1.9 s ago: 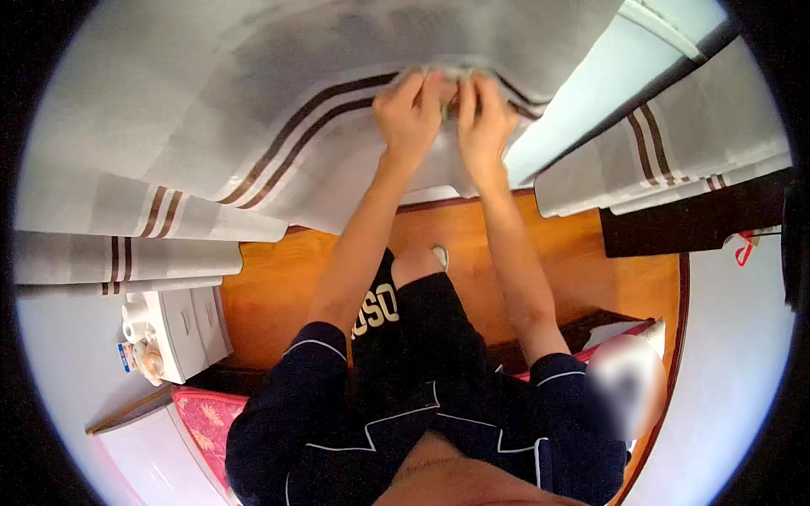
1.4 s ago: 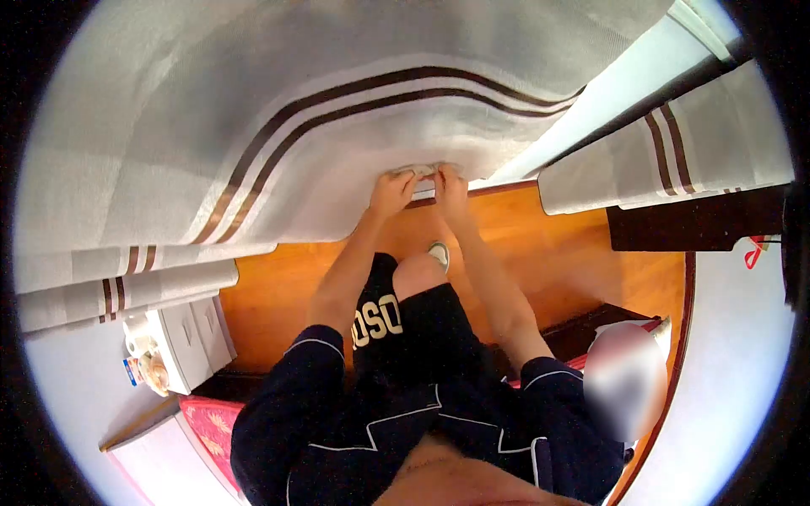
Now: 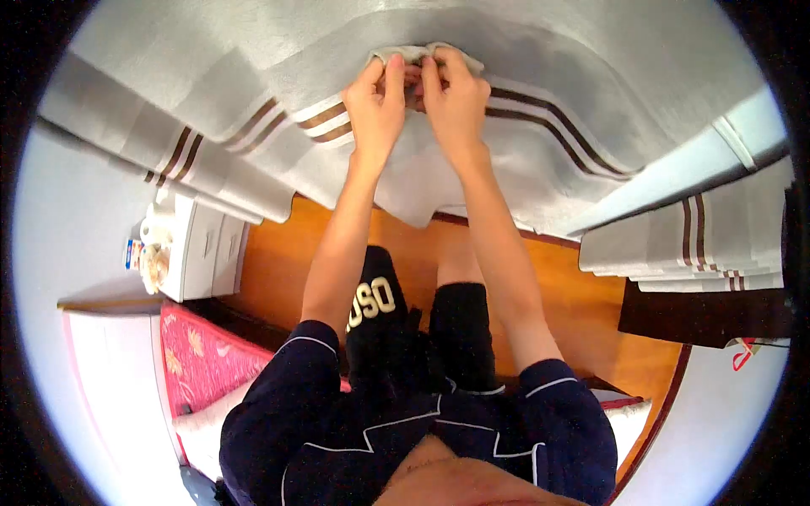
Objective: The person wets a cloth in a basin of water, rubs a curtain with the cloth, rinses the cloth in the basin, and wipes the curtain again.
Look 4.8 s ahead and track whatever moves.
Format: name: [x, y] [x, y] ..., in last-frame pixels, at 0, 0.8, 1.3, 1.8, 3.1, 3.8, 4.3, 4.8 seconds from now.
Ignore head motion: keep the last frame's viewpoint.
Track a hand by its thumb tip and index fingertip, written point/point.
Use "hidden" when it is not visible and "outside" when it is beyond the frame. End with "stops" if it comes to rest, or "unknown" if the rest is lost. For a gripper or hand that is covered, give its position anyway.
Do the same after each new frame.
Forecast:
small beige cloth: [418, 59] [388, 29] [387, 37] [381, 25] [391, 71] outside outside [278, 22]
left hand: [398, 59]/[407, 71] [366, 27]/[374, 44] [363, 36]/[371, 52] [350, 19]/[371, 36] [360, 75]/[371, 86] outside outside/[323, 10] [256, 23]/[268, 39]
right hand: [427, 63]/[431, 59] [405, 34]/[413, 36] [402, 42]/[408, 42] [398, 36]/[401, 35] [408, 75]/[412, 70] outside [375, 12]/[386, 11] [290, 25]/[298, 21]

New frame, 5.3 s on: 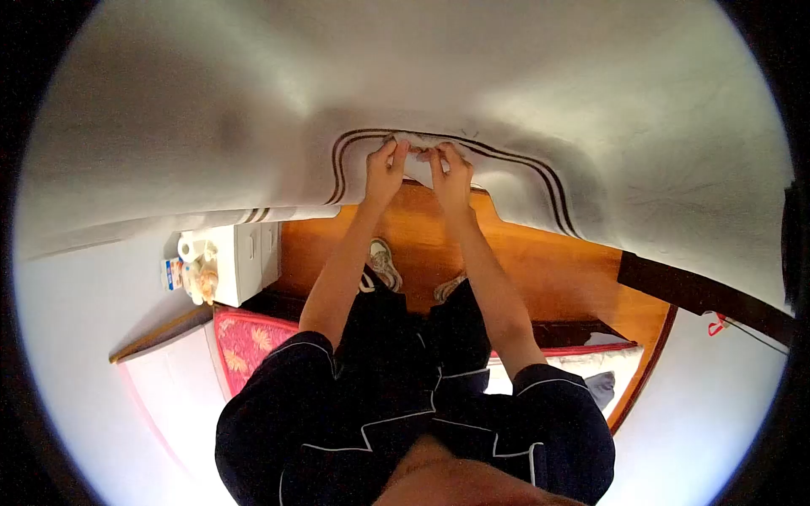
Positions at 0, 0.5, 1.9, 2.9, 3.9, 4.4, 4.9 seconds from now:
small beige cloth: [418, 144] [428, 168] [432, 114] [432, 153] [414, 158] [350, 92] [365, 120]
left hand: [403, 141]/[403, 146] [408, 167]/[414, 171] [416, 114]/[424, 116] [422, 153]/[421, 157] [406, 155]/[405, 159] [331, 98]/[347, 103] [350, 122]/[358, 129]
right hand: [433, 150]/[435, 149] [433, 177]/[434, 174] [442, 115]/[449, 117] [439, 154]/[444, 158] [423, 162]/[425, 160] [368, 98]/[376, 98] [381, 118]/[387, 119]

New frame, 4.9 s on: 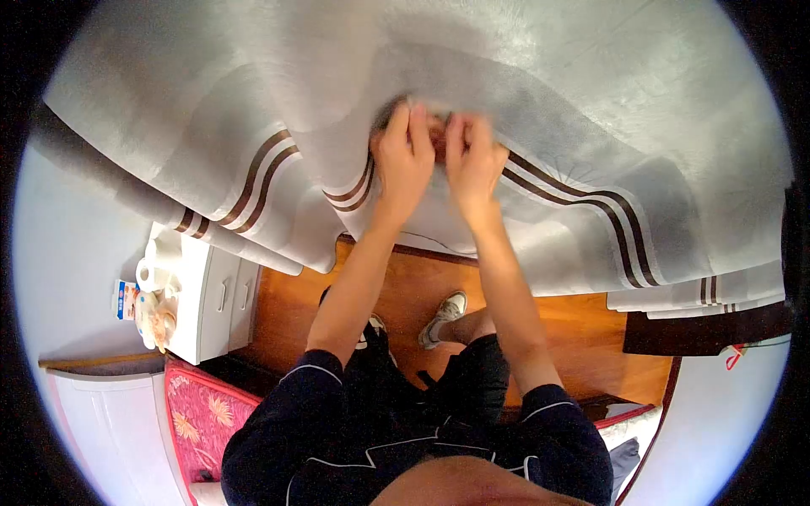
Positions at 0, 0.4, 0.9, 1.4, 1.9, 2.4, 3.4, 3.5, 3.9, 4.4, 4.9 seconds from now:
small beige cloth: [435, 115] [418, 144] [356, 46] [376, 147] [374, 136] [366, 125] [382, 128] [383, 128] [365, 77] [353, 126] [338, 149]
left hand: [422, 107]/[424, 125] [399, 137]/[403, 148] [337, 52]/[354, 69] [364, 148]/[368, 160] [358, 134]/[361, 148] [352, 123]/[355, 139] [311, 129]/[315, 133] [356, 156]/[358, 162] [358, 71]/[355, 91] [349, 129]/[342, 137] [328, 148]/[324, 153]
right hand: [453, 119]/[461, 121] [430, 151]/[434, 149] [376, 54]/[384, 55] [383, 156]/[389, 155] [384, 142]/[391, 140] [381, 139]/[387, 136] [382, 139]/[400, 126] [383, 137]/[395, 127] [376, 82]/[388, 89] [358, 135]/[365, 133] [343, 162]/[348, 158]

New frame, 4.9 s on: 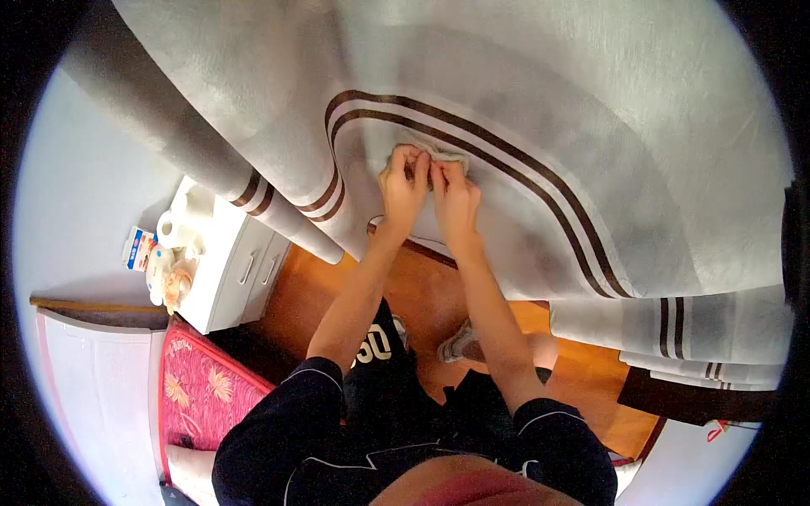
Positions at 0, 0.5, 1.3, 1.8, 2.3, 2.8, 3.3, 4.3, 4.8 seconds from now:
small beige cloth: [433, 154] [445, 83] [525, 198] [556, 176] [514, 228] [521, 231] [578, 273] [625, 389] [668, 446]
left hand: [424, 150]/[416, 154] [438, 85]/[424, 92] [516, 195]/[514, 194] [547, 172]/[540, 171] [514, 224]/[509, 228] [524, 227]/[511, 228] [582, 273]/[575, 271] [631, 382]/[627, 389] [672, 438]/[665, 444]
right hand: [434, 169]/[439, 166] [451, 103]/[461, 103] [528, 202]/[530, 202] [561, 190]/[563, 190] [516, 232]/[519, 236] [523, 234]/[523, 239] [574, 277]/[574, 278] [618, 400]/[613, 399] [646, 470]/[640, 468]

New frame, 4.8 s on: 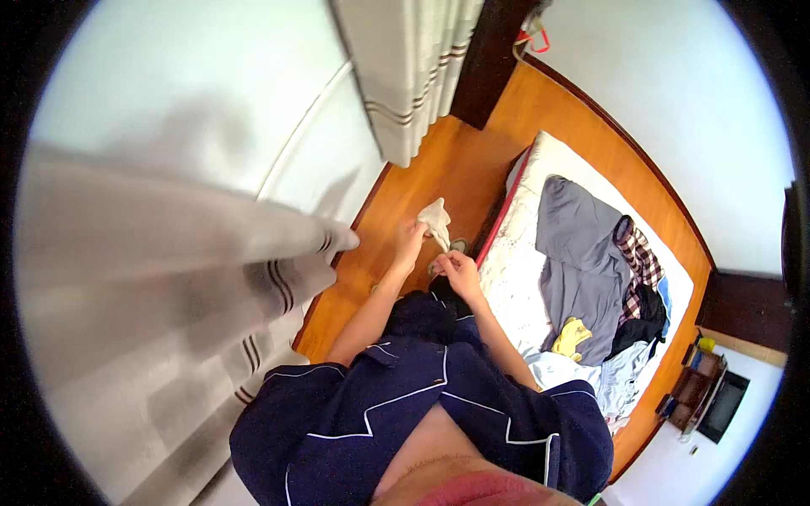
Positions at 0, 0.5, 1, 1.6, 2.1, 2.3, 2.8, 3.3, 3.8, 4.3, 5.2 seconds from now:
small beige cloth: [435, 220] [527, 151] [568, 93] [601, 99] [655, 123] [669, 137] [691, 163] [713, 204] [718, 235] [719, 274] [704, 341]
left hand: [423, 221]/[429, 227] [519, 136]/[525, 139] [557, 70]/[557, 77] [593, 92]/[588, 89] [651, 119]/[653, 119] [666, 131]/[664, 132] [695, 161]/[689, 159] [710, 203]/[707, 203] [717, 236]/[714, 238] [721, 266]/[719, 269] [708, 339]/[705, 339]
right hand: [442, 257]/[437, 260] [545, 174]/[536, 177] [576, 108]/[574, 107] [611, 104]/[609, 104] [657, 125]/[653, 126] [670, 135]/[667, 135] [695, 170]/[693, 169] [714, 208]/[713, 207] [722, 237]/[720, 238] [718, 281]/[716, 280] [700, 351]/[699, 350]

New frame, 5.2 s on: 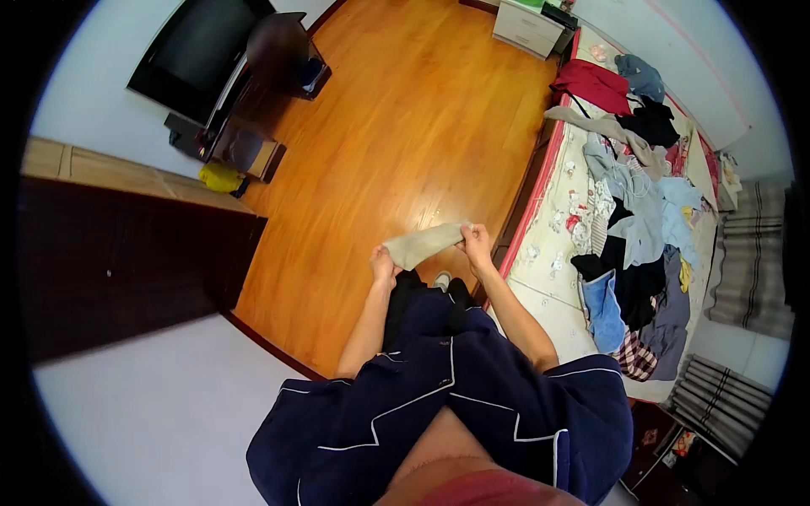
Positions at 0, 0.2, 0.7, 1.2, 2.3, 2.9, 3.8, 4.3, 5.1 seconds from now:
small beige cloth: [424, 244] [429, 200] [458, 110] [481, 47] outside outside stops
left hand: [386, 245]/[390, 244] [396, 196]/[399, 197] [428, 111]/[431, 112] [454, 40]/[457, 41] outside outside [518, 4]/outside outside outside
right hand: [464, 226]/[465, 229] [462, 180]/[464, 185] [491, 116]/[490, 122] [513, 51]/[511, 56] [532, 3]/[533, 6] outside/[538, 1] [521, 6]/[525, 1] outside outside

